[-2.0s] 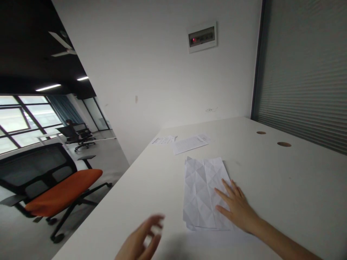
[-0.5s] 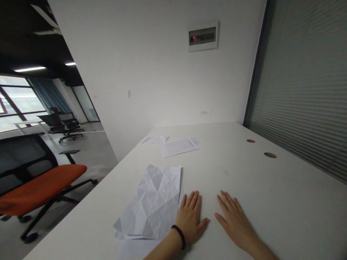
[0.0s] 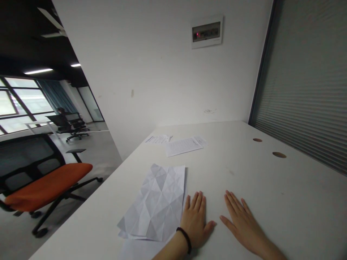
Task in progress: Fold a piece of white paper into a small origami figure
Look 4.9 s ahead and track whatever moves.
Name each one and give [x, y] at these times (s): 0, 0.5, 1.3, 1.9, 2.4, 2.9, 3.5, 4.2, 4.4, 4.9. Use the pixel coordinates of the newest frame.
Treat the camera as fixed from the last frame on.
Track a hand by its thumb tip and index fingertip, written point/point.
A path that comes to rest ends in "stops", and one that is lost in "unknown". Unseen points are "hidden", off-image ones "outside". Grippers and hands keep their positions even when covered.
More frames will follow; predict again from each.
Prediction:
creased white paper sheet: [159, 202] [157, 199] [160, 203] [163, 201] [183, 202] [211, 201] [213, 200] [209, 200] [211, 200] [219, 208]
stack of white paper sheets: [156, 213] [153, 212] [153, 218] [152, 218] [150, 211] [148, 205] stops
right hand: [220, 217]/[223, 197] [222, 218]/[223, 197] [166, 209]/[171, 192] [177, 189]/[178, 182] [201, 191]/[203, 191] [228, 205]/[230, 201] [247, 197]/[244, 188] [232, 214]/[226, 197] [235, 214]/[232, 197] [250, 216]/[243, 207]

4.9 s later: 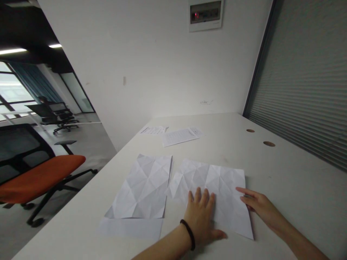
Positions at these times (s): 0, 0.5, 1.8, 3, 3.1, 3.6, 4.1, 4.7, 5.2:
creased white paper sheet: [213, 191] [213, 188] [209, 191] [202, 188] [202, 188] [198, 186] [200, 184] [200, 192] [203, 192]
left hand: [229, 241]/[215, 195] [195, 194]/[197, 193] [208, 214]/[202, 188] [205, 219]/[205, 197] [206, 220]/[206, 197] [206, 227]/[207, 200] [214, 234]/[210, 200] [184, 211]/[192, 207] [194, 191]/[195, 194]
right hand: [241, 196]/[234, 190] [246, 197]/[247, 183] [221, 204]/[217, 185] [224, 199]/[219, 198] [222, 195]/[220, 197] [214, 185]/[215, 189] [205, 200]/[201, 185] [209, 204]/[202, 185] [211, 205]/[203, 188]

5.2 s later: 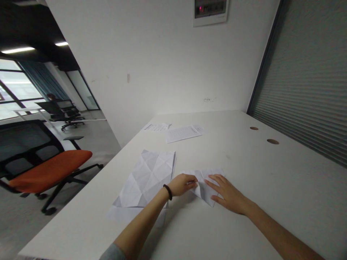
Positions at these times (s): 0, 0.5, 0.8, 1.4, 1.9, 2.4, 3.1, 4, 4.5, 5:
left hand: [196, 184]/[197, 187] [201, 178]/[203, 175] [206, 183]/[205, 183] unknown
right hand: [212, 197]/[205, 182] [212, 197]/[206, 180] [212, 198]/[206, 181] [212, 195]/[208, 179] [212, 195]/[209, 189] [210, 190]/[204, 177] [211, 200]/[205, 181] [216, 191]/[212, 185] [220, 181]/[222, 182] [220, 181]/[217, 181]

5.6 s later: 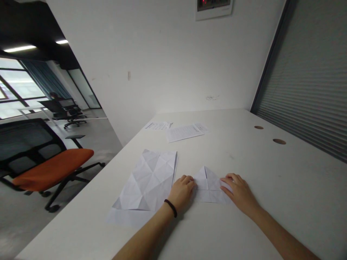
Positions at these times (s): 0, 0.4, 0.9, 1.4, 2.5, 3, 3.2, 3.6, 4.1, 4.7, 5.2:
creased white paper sheet: [208, 187] [209, 189] [212, 184] [221, 177] [209, 180] [208, 181] [208, 180] [206, 179] [206, 178] [204, 178] [202, 180]
left hand: [192, 187]/[197, 187] [192, 189]/[198, 187] [195, 188]/[199, 175] [225, 186]/[222, 163] [196, 197]/[199, 187] [191, 183]/[190, 179] [190, 183]/[189, 177] [184, 181]/[189, 168] [205, 202]/[207, 186] [197, 193]/[198, 179] [192, 188]/[197, 181]
right hand: [222, 186]/[220, 180] [222, 189]/[223, 181] [227, 184]/[224, 174] [228, 186]/[224, 183] [224, 189]/[219, 189] [225, 181]/[223, 178] [227, 181]/[224, 178] [227, 182]/[221, 181] [216, 200]/[210, 181] [215, 197]/[209, 180] [207, 189]/[206, 180]

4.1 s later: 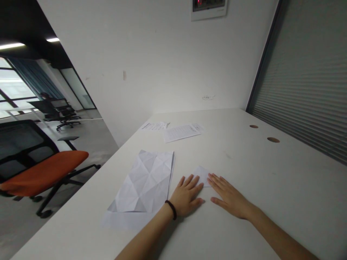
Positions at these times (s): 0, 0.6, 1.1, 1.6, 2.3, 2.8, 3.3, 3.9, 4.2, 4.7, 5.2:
creased white paper sheet: [203, 178] [201, 178] [200, 180] [197, 179] [202, 185] [205, 190] [208, 192] [208, 194] [208, 192] stops
left hand: [202, 202]/[205, 185] [194, 192]/[196, 179] [189, 188]/[195, 181] [190, 183]/[182, 164] [197, 188]/[197, 173] [188, 189]/[202, 179] [195, 193]/[209, 185] [209, 207]/[214, 201] [211, 204]/[209, 194] [211, 206]/[213, 193] [210, 224]/[211, 209]
right hand: [213, 199]/[207, 181] [212, 196]/[207, 179] [204, 189]/[204, 179] [207, 185]/[204, 176] [209, 178]/[202, 174] [220, 188]/[206, 179] [221, 190]/[205, 184] [216, 199]/[213, 197] [210, 199]/[212, 200] [214, 188]/[209, 189] [213, 189]/[210, 192]

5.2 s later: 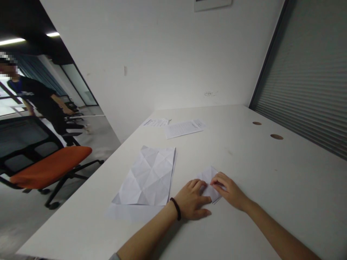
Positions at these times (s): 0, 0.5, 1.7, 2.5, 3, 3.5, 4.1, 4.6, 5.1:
left hand: [211, 217]/[212, 203] [214, 211]/[214, 187] [202, 194]/[202, 174] [211, 208]/[211, 188] [217, 225]/[219, 200] [213, 220]/[215, 201] [204, 197]/[203, 185] [197, 189]/[200, 189] [193, 180]/[191, 181]
right hand: [214, 184]/[212, 187] [216, 183]/[208, 174] [211, 196]/[204, 183] [214, 186]/[207, 182] [215, 187]/[217, 189] [213, 187]/[211, 185] [215, 191]/[207, 183] [216, 189]/[209, 187] [214, 180]/[217, 185]

